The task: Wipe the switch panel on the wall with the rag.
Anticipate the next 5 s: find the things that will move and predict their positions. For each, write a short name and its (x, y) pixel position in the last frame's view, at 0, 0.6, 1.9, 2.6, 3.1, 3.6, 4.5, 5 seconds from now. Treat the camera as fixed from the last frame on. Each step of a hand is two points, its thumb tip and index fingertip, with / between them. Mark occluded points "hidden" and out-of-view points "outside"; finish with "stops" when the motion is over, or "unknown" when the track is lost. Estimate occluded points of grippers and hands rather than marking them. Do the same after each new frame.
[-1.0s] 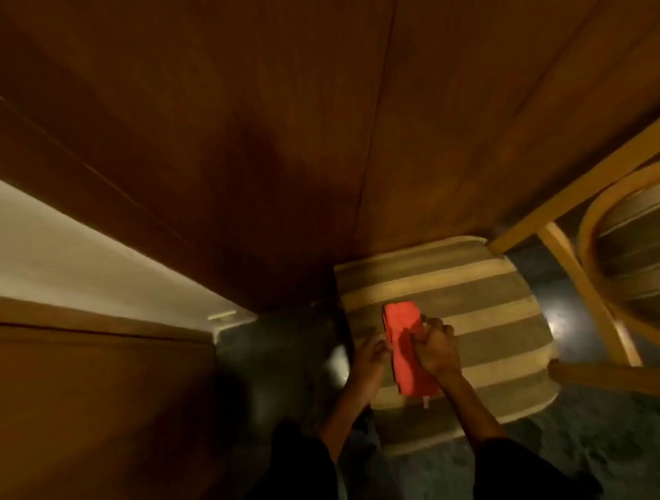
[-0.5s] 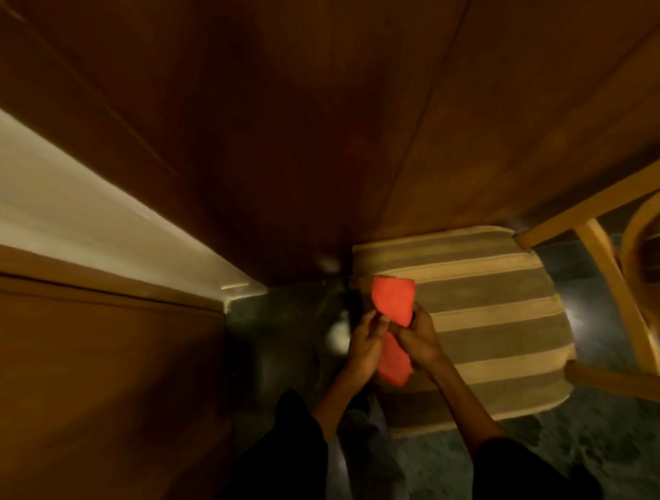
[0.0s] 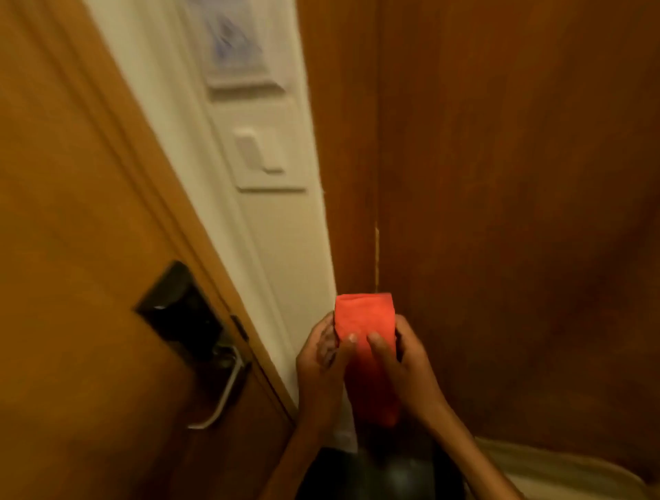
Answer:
red rag: (367, 356) (223, 91) (242, 109) (229, 91) (230, 87) (240, 98) (254, 115) (271, 128)
left hand: (352, 338)/(344, 317) (201, 69)/(155, 30) outside outside outside outside outside outside
right hand: (370, 336)/(369, 326) (233, 67)/outside (232, 124)/(206, 52) (219, 59)/outside (211, 44)/outside (218, 65)/outside (238, 103)/(192, 24) (262, 116)/(217, 38)

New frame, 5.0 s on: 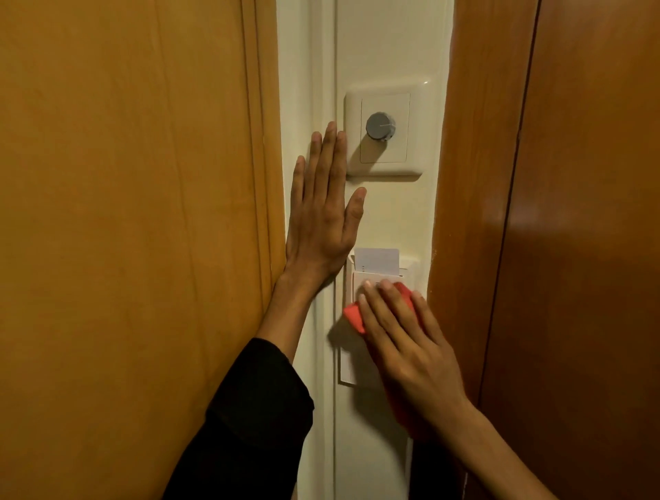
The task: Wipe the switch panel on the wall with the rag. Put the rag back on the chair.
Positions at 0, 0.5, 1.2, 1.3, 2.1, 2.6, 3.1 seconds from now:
red rag: (392, 350) (400, 348) (389, 341) (396, 351) outside outside outside
left hand: (359, 182)/(337, 135) (357, 182)/(335, 135) (362, 184)/(339, 139) (358, 183)/(337, 137) outside outside outside
right hand: (379, 331)/(369, 288) (390, 318)/(397, 271) (361, 310)/(339, 277) (365, 331)/(340, 298) outside/(450, 463) outside outside

